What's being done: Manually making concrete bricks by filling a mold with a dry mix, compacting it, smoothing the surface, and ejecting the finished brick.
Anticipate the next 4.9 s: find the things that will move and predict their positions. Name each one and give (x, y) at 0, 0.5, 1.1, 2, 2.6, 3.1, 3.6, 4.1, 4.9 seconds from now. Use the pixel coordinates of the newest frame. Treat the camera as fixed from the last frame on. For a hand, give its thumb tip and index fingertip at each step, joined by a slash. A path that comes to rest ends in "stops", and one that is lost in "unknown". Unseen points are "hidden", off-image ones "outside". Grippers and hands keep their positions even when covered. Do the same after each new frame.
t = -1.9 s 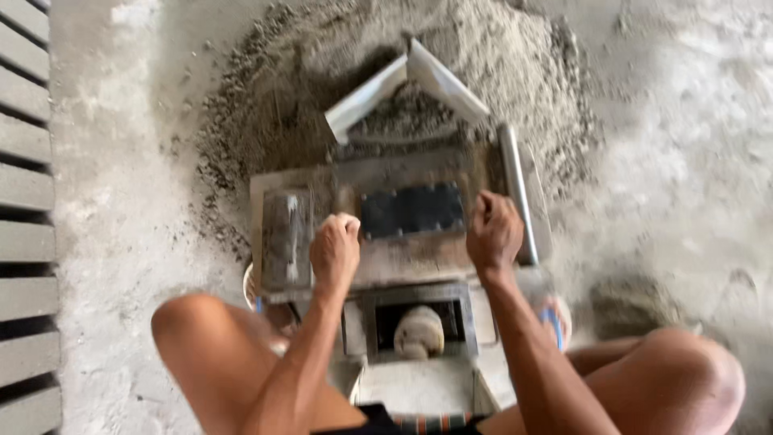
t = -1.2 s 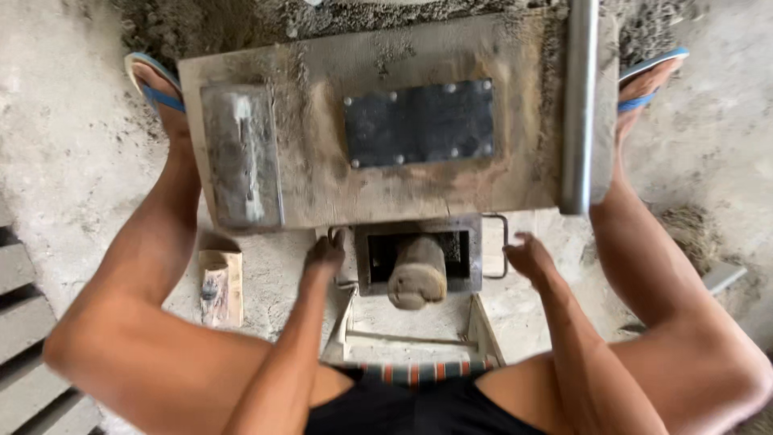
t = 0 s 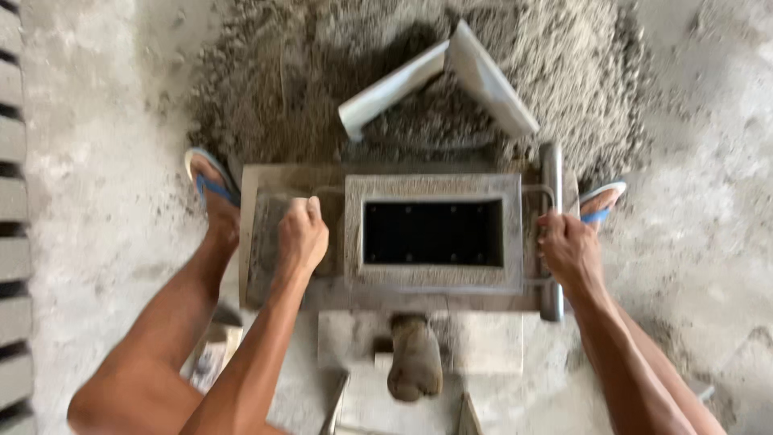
metal scoop plate with rolled edge: (393, 89) (420, 27) (352, 10) (375, 51) (415, 126) (420, 221) (346, 84) (355, 158) (433, 212)
metal scoop plate with rolled edge: (493, 80) (475, 55) (528, 47) (531, 61) (534, 126) (458, 295) (413, 140) (408, 189) (443, 335)
left hand: (312, 201)/(314, 210) (383, 83)/(383, 76) (334, 78)/(328, 79) (372, 131)/(368, 107) (388, 171)/(385, 154) (383, 218)/(391, 220) (355, 139)/(344, 135) (361, 210)/(347, 190) (399, 217)/(426, 203)
right hand: (556, 216)/(547, 226) (500, 71)/(502, 74) (548, 60)/(545, 83) (524, 101)/(501, 121) (545, 159)/(526, 188) (516, 289)/(494, 287) (437, 147)/(447, 152) (451, 189)/(428, 188) (498, 311)/(484, 313)

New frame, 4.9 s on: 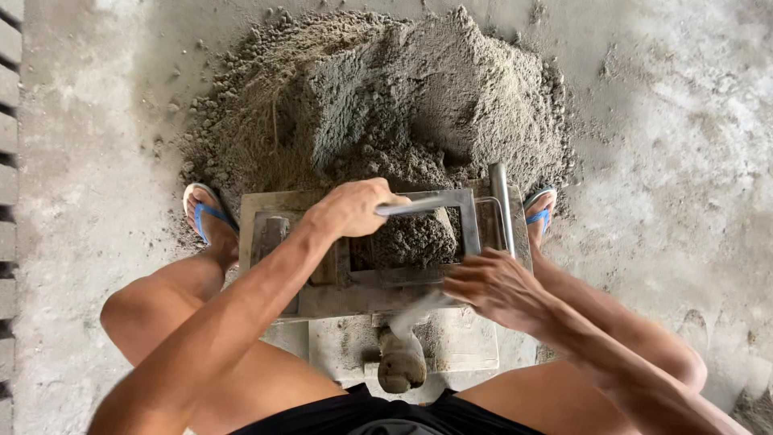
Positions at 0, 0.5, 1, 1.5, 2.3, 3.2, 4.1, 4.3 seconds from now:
metal scoop plate with rolled edge: (405, 207) (371, 180) (348, 117) (346, 175) (417, 218) (349, 122) (385, 121) (385, 121)
metal scoop plate with rolled edge: (420, 311) (402, 218) (403, 168) (387, 206) (409, 288) (483, 134) (468, 118) (468, 118)
left hand: (379, 218)/(400, 207) (358, 224)/(353, 208) (337, 144)/(335, 135) (349, 222)/(338, 207) (381, 229)/(410, 220) (343, 138)/(340, 133) (298, 215)/(299, 224) (278, 218)/(287, 210)
right hand: (461, 286)/(450, 289) (456, 214)/(423, 214) (425, 168)/(430, 174) (425, 197)/(410, 202) (448, 277)/(435, 271) (483, 147)/(489, 156) (518, 215)/(515, 208) (433, 266)/(433, 277)

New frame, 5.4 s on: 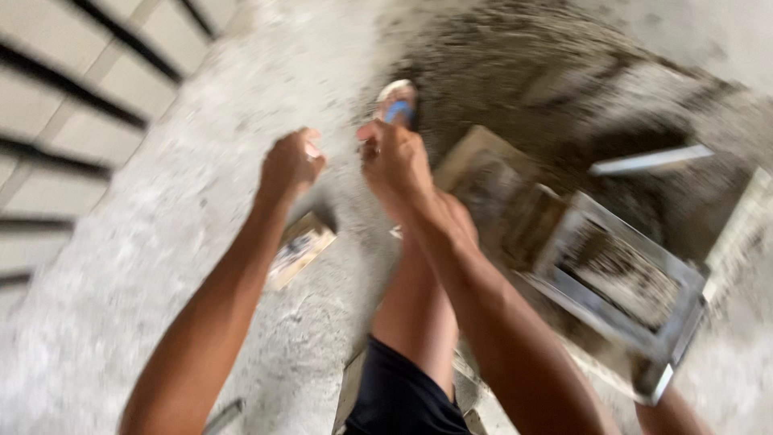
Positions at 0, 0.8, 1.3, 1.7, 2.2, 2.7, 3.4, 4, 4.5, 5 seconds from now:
wooden tamping block: (298, 250) (404, 121) (772, 296) (760, 314) (738, 311) (772, 338) (679, 295) (666, 302) (688, 298) (680, 296)
thick steel rod: (676, 356) (676, 356) (676, 356) (676, 356) (715, 372) outside (759, 374) outside (683, 354) outside
left hand: (322, 164)/(320, 145) (389, 147)/(373, 106) (711, 325)/(719, 280) (712, 353)/(716, 310) (695, 354)/(698, 312) (672, 344)/(698, 290) (569, 293)/(611, 240) (563, 295)/(607, 239) (570, 294)/(613, 241) (566, 295)/(606, 241)
right hand: (373, 152)/(365, 152) (563, 126)/(563, 113) (692, 318)/(694, 325) (701, 340)/(698, 339) (707, 361)/(688, 370) outside (753, 329)/(688, 342) outside/(735, 359) (679, 316)/(638, 334) (756, 336)/(709, 345)

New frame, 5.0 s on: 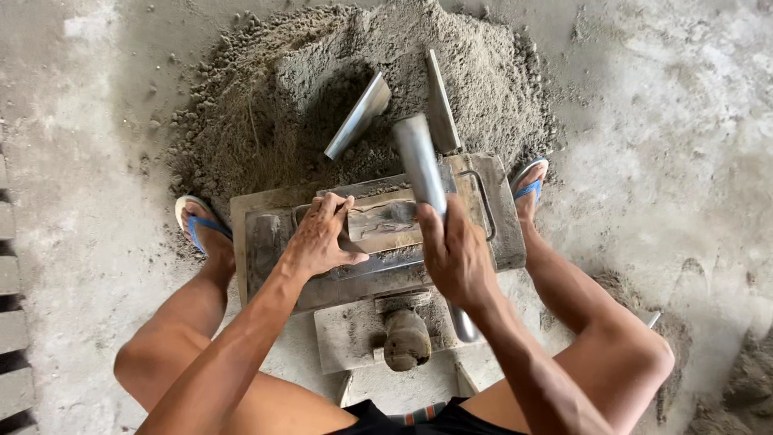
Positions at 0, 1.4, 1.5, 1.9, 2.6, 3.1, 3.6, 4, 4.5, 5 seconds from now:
wooden tamping block: (386, 221) (390, 214) (387, 226) (388, 225) (396, 224) (299, 185) (222, 379) (232, 382) stops
thick steel rod: (437, 224) (434, 205) (420, 246) (428, 252) (472, 215) stops
left hand: (361, 271)/(351, 208) (360, 271)/(350, 208) (363, 268)/(350, 207) (365, 266)/(351, 206) (414, 246)/(399, 212) (304, 239)/(275, 198) (221, 388)/(190, 388) (154, 280)/(153, 269) (396, 229)/(394, 194) (562, 207)/(548, 169)
right hand: (420, 218)/(424, 239) (419, 218)/(426, 246) (411, 238)/(413, 268) (413, 241)/(412, 268) (462, 219)/(453, 206) (326, 232)/(300, 191) (213, 387)/(203, 368) (137, 320)/(129, 285) (409, 202)/(421, 172) (679, 297)/(674, 285)

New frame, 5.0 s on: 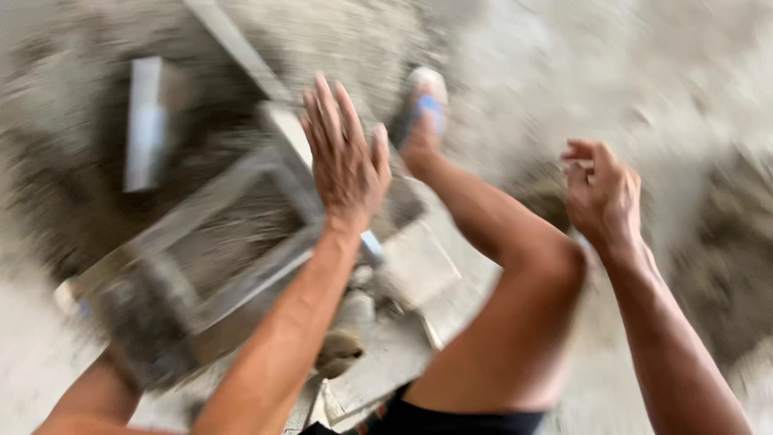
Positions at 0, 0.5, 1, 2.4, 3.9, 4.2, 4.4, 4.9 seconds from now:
flat metal smoothing scraper: hidden (590, 200) (526, 250) (256, 271) (273, 153) (305, 173) (243, 220) (265, 223)
left hand: (385, 136)/(344, 98) (640, 217)/(613, 216) (625, 189)/(589, 184) (175, 275)/(160, 243) (159, 280)/(147, 244) (147, 284)/(133, 250) (131, 305)/(122, 265) (165, 285)/(142, 253)
right hand: (570, 173)/(563, 159) (576, 233)/(580, 235) (516, 245)/(517, 265) (261, 284)/(273, 267) (272, 165)/(278, 142) (310, 176)/(320, 139) (244, 230)/(275, 200) (269, 240)/(303, 218)

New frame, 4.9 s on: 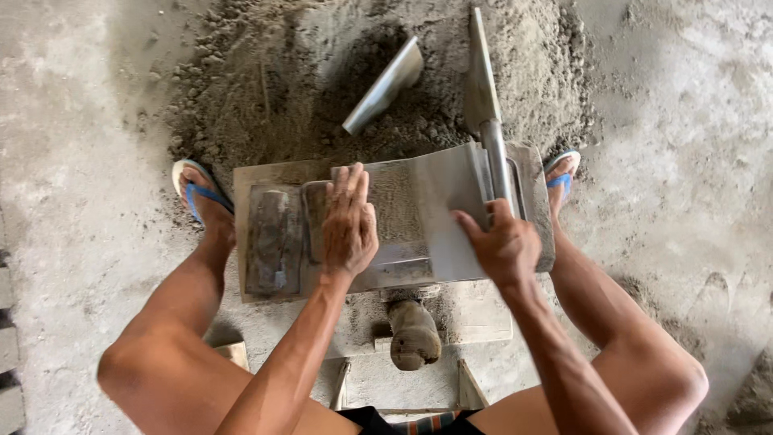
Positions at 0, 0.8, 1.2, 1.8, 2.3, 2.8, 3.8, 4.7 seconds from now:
flat metal smoothing scraper: (454, 211) (484, 183) (455, 193) (370, 213) (497, 204) (468, 201) (710, 373) hidden
left hand: (368, 213)/(368, 179) (367, 210)/(371, 177) (364, 213)/(367, 179) (284, 218)/(284, 179) (369, 210)/(369, 175) (366, 208)/(370, 175) (673, 314)/(690, 313) (292, 229)/(255, 238)
right hand: (454, 226)/(484, 225) (502, 198)/(522, 185) (457, 211)/(477, 188) (383, 219)/(408, 217) (509, 202)/(535, 208) (481, 211)/(504, 202) (723, 378)/(751, 361) (418, 244)/(408, 216)

